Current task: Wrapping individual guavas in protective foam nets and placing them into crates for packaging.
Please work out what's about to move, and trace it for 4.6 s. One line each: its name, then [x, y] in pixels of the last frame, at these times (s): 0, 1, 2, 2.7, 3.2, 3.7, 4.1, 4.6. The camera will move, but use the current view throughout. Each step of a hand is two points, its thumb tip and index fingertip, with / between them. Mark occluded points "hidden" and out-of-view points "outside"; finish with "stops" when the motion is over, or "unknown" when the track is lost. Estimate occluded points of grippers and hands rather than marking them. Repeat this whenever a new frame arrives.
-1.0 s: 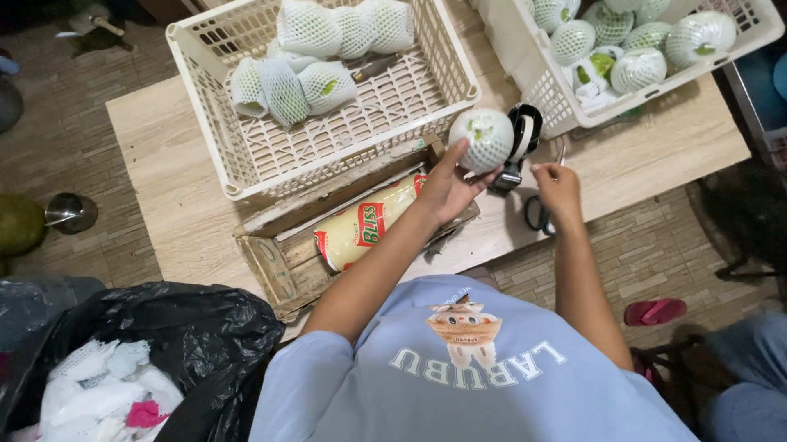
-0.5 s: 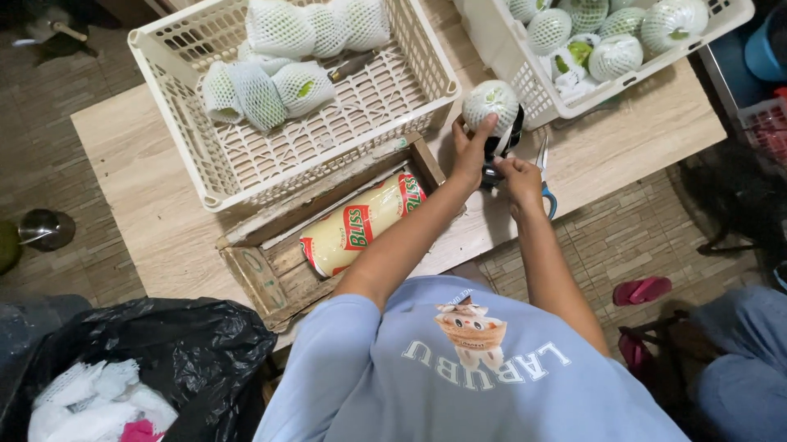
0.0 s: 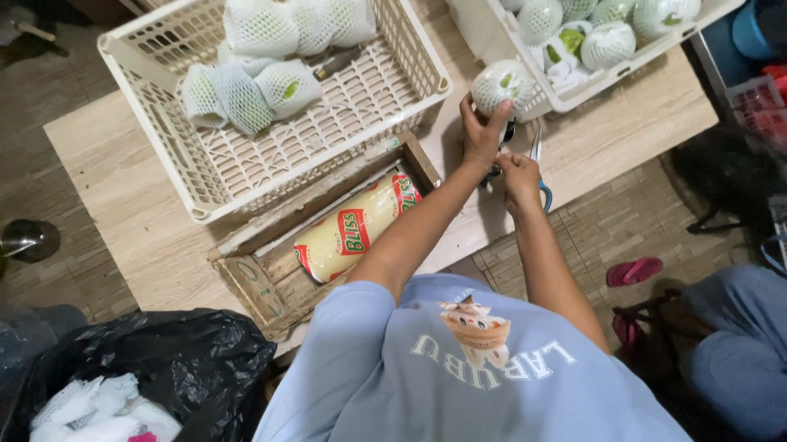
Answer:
round guava in foam net and plastic wrap: [504, 88] [503, 122] [459, 156] [447, 132] [466, 118] outside outside outside
left hand: [510, 103]/[477, 90] [507, 148]/[465, 74] [463, 173]/[429, 107] [440, 123]/[433, 126] [422, 124]/[441, 123] [362, 160]/[378, 149] [261, 130]/[255, 123] [268, 59]/outside
right hand: [497, 155]/[494, 160] [555, 156]/[546, 172] [485, 160]/[504, 176] [467, 166]/[488, 94] [462, 148]/[494, 90] outside outside [597, 99]/[597, 90]

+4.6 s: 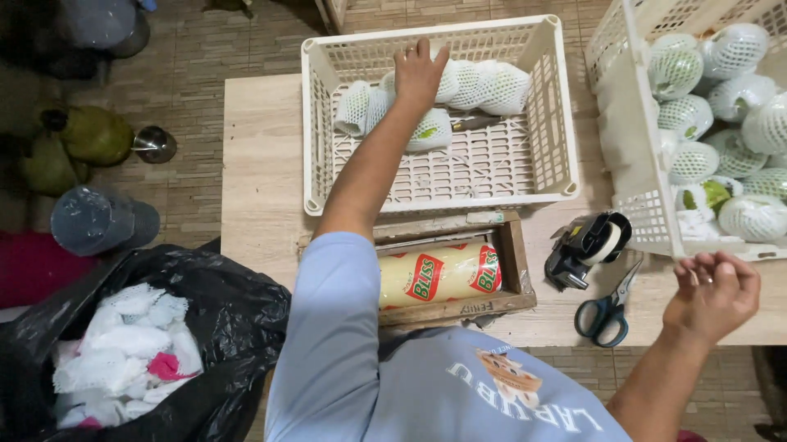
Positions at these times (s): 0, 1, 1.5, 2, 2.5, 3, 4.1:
guava in white foam net sleeve: [430, 79] [446, 231] [500, 252] [482, 262] [485, 259] [491, 256] [465, 246]
left hand: [421, 98]/[443, 48] [460, 267]/[405, 169] [498, 275]/[436, 168] [463, 279]/[450, 228] [480, 282]/[438, 216] [487, 278]/[432, 195] [448, 256]/[443, 214]
right hand: [719, 265]/[723, 256] [487, 249]/[492, 211] [504, 265]/[530, 237] [473, 274]/[510, 230] [472, 268]/[504, 236] [474, 264]/[516, 240] [517, 290]/[511, 215]

